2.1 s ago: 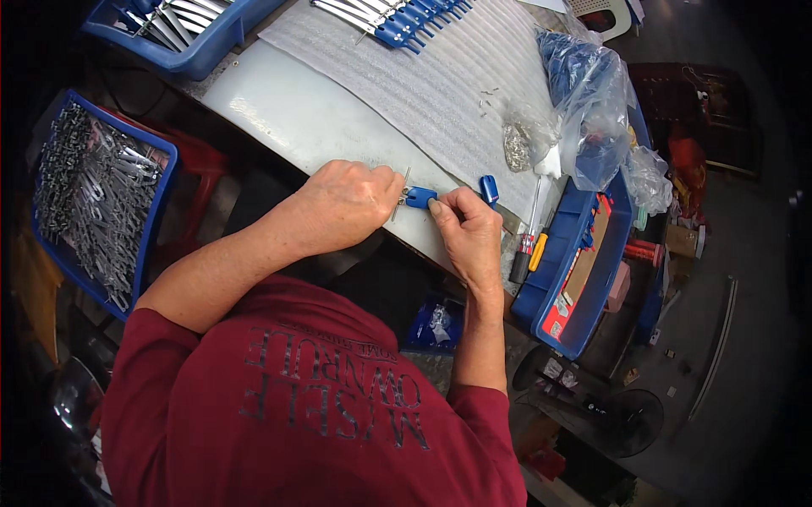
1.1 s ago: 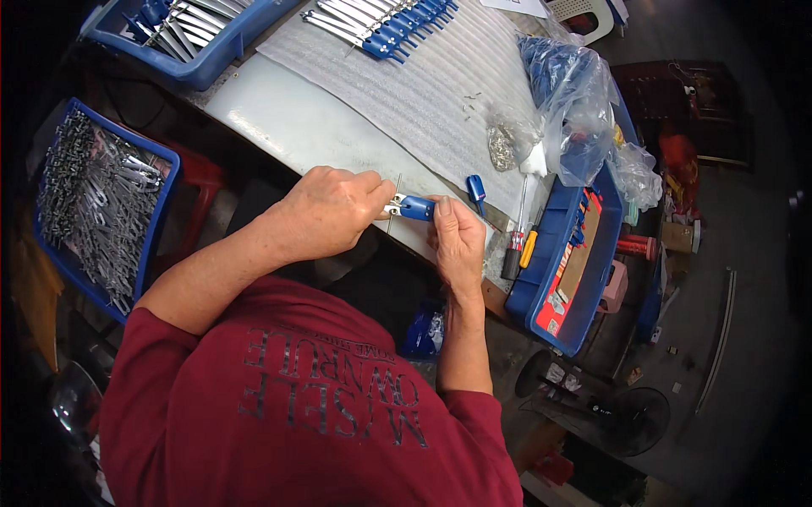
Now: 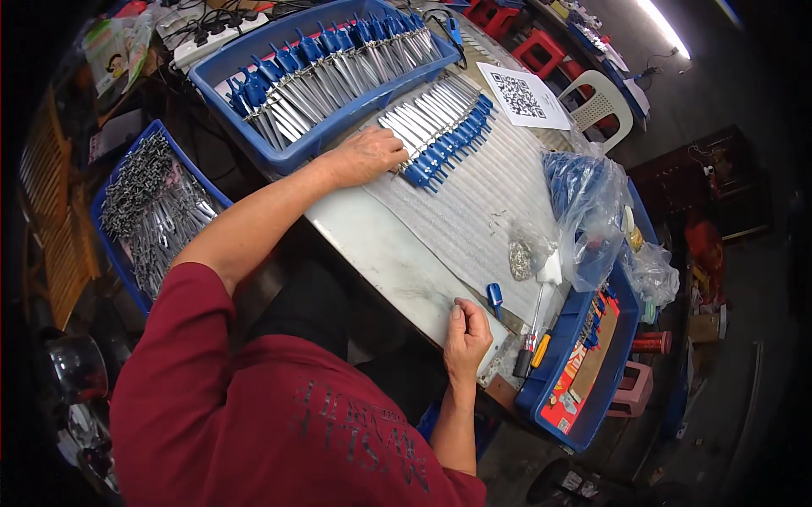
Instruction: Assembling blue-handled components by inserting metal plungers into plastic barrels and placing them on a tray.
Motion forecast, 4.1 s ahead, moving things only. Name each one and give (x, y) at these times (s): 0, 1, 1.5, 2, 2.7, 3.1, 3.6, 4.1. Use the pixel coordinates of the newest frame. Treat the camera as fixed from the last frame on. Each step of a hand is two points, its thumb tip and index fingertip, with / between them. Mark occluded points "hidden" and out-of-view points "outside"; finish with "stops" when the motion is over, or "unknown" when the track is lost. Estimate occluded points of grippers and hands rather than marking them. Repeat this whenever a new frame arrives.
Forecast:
metal compass legs with cross screw: hidden hidden hidden hidden hidden (190, 242) (326, 301) (378, 287)
left hand: (389, 164)/(400, 157) (247, 227)/(241, 221) (141, 237)/(142, 239) (144, 249)/(138, 257) (107, 237)/(109, 241) (171, 241)/(180, 241) (316, 291)/(325, 296) (362, 282)/(373, 271)
right hand: (457, 309)/(457, 303) (471, 308)/(473, 298) (475, 305)/(475, 296) (476, 302)/(477, 294) (475, 301)/(475, 293) (449, 308)/(449, 296) (343, 323)/(348, 320) (379, 308)/(368, 307)

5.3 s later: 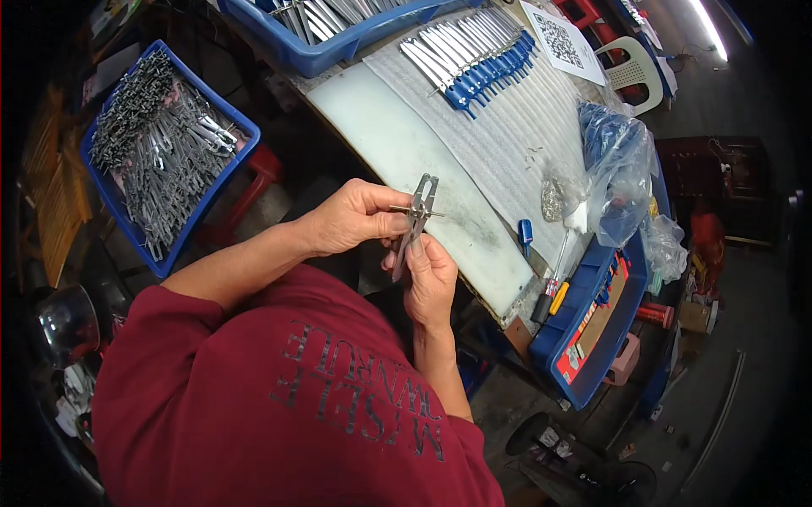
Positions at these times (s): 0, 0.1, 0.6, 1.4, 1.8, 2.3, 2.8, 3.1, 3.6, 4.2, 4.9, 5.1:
metal compass legs with cross screw: (414, 224) (413, 224) (409, 225) (410, 237) (412, 242) stops
left hand: (408, 223)/(423, 216) (408, 222)/(426, 209) (408, 222)/(414, 220) (414, 228)/(422, 225) (415, 233)/(422, 231) (417, 232)/(423, 233) (417, 226)/(421, 227) stops
right hand: (413, 241)/(393, 240) (417, 242)/(395, 245) (411, 244)/(386, 243) (430, 238)/(426, 228) (428, 240)/(425, 235) (434, 234)/(423, 232) (437, 228)/(423, 226) (437, 228)/(425, 228) stops

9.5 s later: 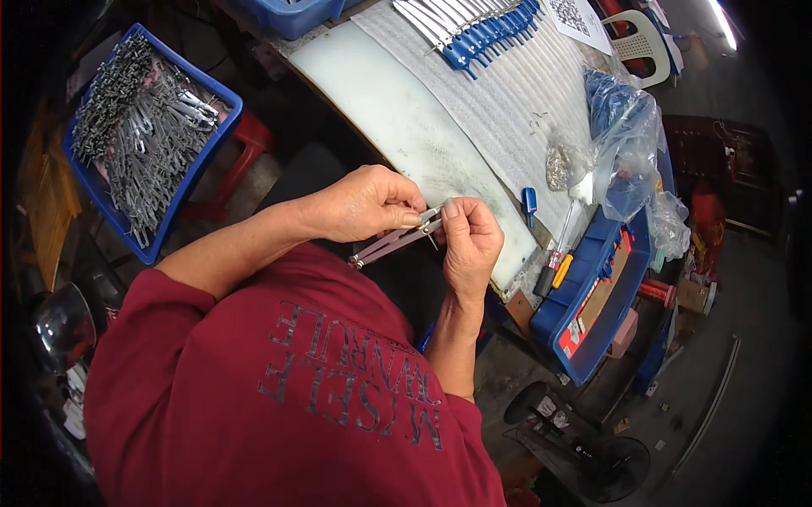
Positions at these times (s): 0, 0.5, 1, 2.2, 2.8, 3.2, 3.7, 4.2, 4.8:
metal compass legs with cross screw: (400, 236) (416, 211) (423, 204) (413, 217) (411, 216) (411, 214) (410, 217) (409, 220) (441, 192)
left hand: (415, 223)/(416, 225) (417, 226)/(421, 205) (414, 213)/(422, 198) (413, 233)/(413, 215) (403, 226)/(414, 205) (404, 227)/(409, 206) unknown
right hand: (448, 203)/(441, 211) (467, 198)/(457, 204) (474, 198)/(463, 205) (454, 208)/(447, 220) (459, 211)/(446, 223) (485, 216)/(455, 223) (479, 219)/(454, 226) (453, 223)/(444, 232) (496, 206)/(486, 218)

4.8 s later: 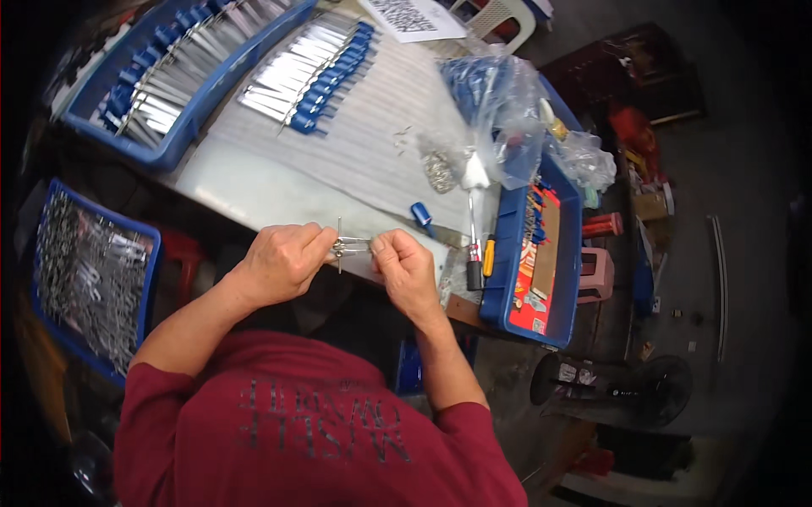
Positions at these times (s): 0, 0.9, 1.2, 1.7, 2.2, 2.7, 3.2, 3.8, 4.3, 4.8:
metal compass legs with cross screw: (330, 246) (324, 221) (326, 222) (328, 217) (334, 243) (329, 267) (329, 275) (329, 282) (328, 286) (328, 297)
blue plastic compass head: hidden hidden hidden (507, 159) (429, 224) (395, 258) (389, 267) (364, 277) (362, 283) (358, 295)
left hand: (326, 257)/(328, 240) (324, 231)/(324, 216) (325, 232)/(327, 216) (328, 226)/(328, 213) (328, 254)/(333, 235) (327, 278)/(329, 259) (324, 287)/(328, 267) (325, 293)/(326, 274) (325, 299)/(323, 282) (325, 308)/(326, 289)
right hand: (382, 236)/(381, 249) (479, 132)/(486, 128) (481, 137)/(488, 139) (507, 143)/(506, 148) (450, 205)/(442, 204) (424, 244)/(418, 252) (418, 253)/(412, 270) (389, 262)/(389, 283) (384, 273)/(378, 279) (355, 308)/(359, 281)

